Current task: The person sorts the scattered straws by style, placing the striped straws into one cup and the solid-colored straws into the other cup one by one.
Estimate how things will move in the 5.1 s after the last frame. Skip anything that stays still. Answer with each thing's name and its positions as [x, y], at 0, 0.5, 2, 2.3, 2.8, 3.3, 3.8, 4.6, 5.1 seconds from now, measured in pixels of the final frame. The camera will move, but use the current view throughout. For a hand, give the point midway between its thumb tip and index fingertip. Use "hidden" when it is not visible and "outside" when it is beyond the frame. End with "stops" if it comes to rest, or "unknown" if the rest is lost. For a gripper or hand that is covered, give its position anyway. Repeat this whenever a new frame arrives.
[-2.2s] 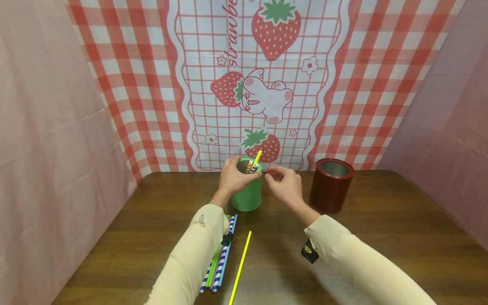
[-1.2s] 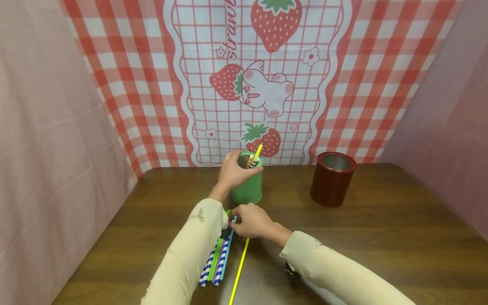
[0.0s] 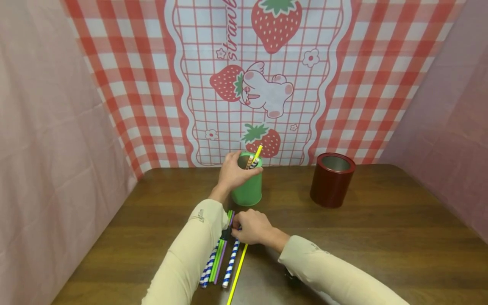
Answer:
blue-and-white striped straw: [235, 250] [237, 245] [283, 163] [280, 158] [277, 148] [278, 137] [264, 147] [254, 160] [251, 162]
right hand: [240, 232] [244, 221] [290, 145] [287, 140] [283, 131] [290, 121] [274, 134] [260, 157] [258, 160]

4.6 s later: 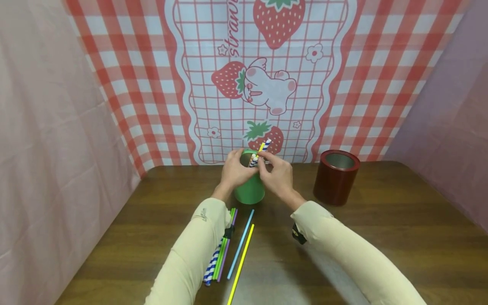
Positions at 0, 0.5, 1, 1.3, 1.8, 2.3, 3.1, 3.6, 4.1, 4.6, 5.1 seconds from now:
blue-and-white striped straw: [214, 263] [214, 263] [214, 263] [214, 263] [214, 263] [214, 263] [214, 249] [222, 249] [254, 253] [280, 252] [284, 250]
blue-and-white striped straw: hidden hidden hidden hidden hidden [211, 252] [211, 252] [218, 252] [248, 257] [268, 253] [274, 251]
white straw with red spots: hidden hidden hidden hidden hidden hidden [205, 254] [214, 253] [245, 257] [265, 254] [270, 251]
yellow straw: [241, 263] [241, 263] [241, 263] [241, 263] [241, 263] [241, 263] [241, 263] [241, 263] [268, 269] [299, 272] [342, 275]
light blue straw: [241, 244] [241, 244] [241, 244] [241, 244] [241, 244] [241, 244] [241, 244] [241, 244] [264, 253] [294, 252] [331, 249]
purple straw: [227, 246] [227, 246] [227, 246] [227, 246] [227, 246] [227, 246] [227, 246] [233, 247] [261, 252] [290, 251] [316, 248]
green straw: [224, 246] [224, 246] [224, 246] [224, 246] [224, 246] [224, 246] [224, 246] [230, 248] [258, 252] [287, 250] [312, 246]
green straw: [222, 246] [222, 246] [222, 246] [222, 246] [222, 246] [222, 246] [222, 246] [227, 248] [256, 252] [283, 250] [308, 245]
green straw: hidden hidden hidden hidden hidden hidden [202, 251] [211, 254] [241, 254] [260, 250] [266, 249]
orange-and-white striped straw: hidden hidden hidden hidden hidden hidden [192, 256] [205, 252] [234, 250] [252, 250] [258, 250]
pink-and-white striped straw: hidden hidden hidden hidden hidden hidden [197, 253] [209, 251] [238, 248] [256, 247] [262, 247]
right hand: [263, 155] [261, 158] [270, 162] [260, 177] [242, 208] [232, 215] [219, 220] [223, 232] [239, 236] [260, 225] [280, 223]

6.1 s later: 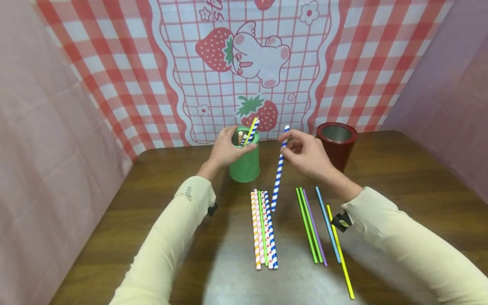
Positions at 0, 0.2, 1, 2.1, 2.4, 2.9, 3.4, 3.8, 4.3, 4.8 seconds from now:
blue-and-white striped straw: [281, 169] [279, 151] [273, 114] [259, 121] [255, 125] [254, 133] stops
right hand: [284, 146] [288, 132] [288, 97] [272, 105] [266, 114] [262, 122] [258, 127] [261, 136] [266, 178] [268, 209]

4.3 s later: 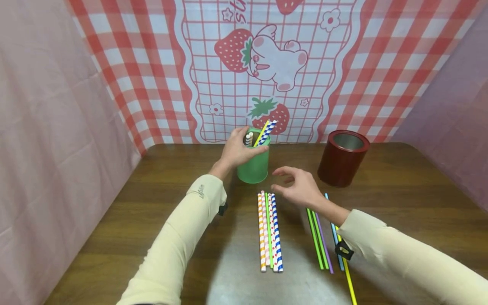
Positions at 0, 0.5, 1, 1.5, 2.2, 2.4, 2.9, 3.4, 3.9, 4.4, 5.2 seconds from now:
blue-and-white striped straw: [276, 232] [277, 233] [280, 233] [292, 232] [290, 225] [286, 215] [284, 194] [281, 183] [278, 164] [276, 154] [276, 150]
right hand: [277, 181] [277, 211] [280, 216] [281, 214] [281, 204] [281, 194] [281, 173] [281, 162] [281, 148] [279, 142] [278, 139]

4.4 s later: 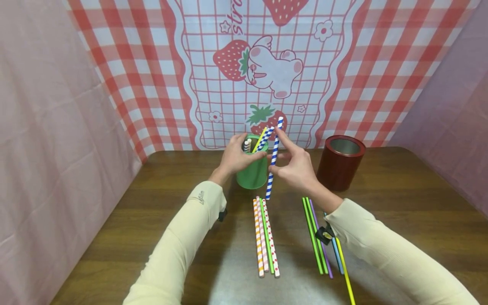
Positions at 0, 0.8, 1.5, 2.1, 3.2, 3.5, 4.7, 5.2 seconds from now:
blue-and-white striped straw: [274, 158] [274, 154] [277, 152] [277, 150] [279, 116] [274, 124] [265, 141] [264, 144]
right hand: [276, 147] [275, 144] [279, 143] [278, 141] [286, 106] [279, 117] [271, 135] [268, 143]

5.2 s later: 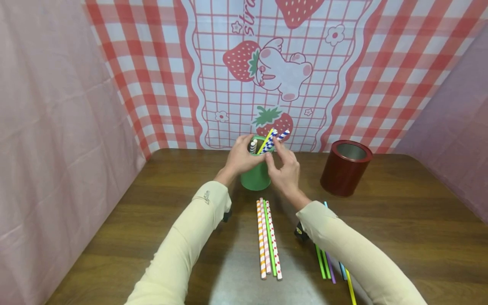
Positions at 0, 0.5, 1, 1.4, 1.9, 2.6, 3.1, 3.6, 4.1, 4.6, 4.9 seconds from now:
white straw with red spots: [273, 239] [273, 239] [273, 239] [273, 239] [273, 239] [273, 239] [275, 240] [275, 240] [276, 239] [279, 236] [279, 230]
right hand: [275, 145] [270, 150] [268, 152] [266, 154] [268, 158] [265, 180] [271, 200] [274, 210] [273, 209] [272, 203] [273, 199]

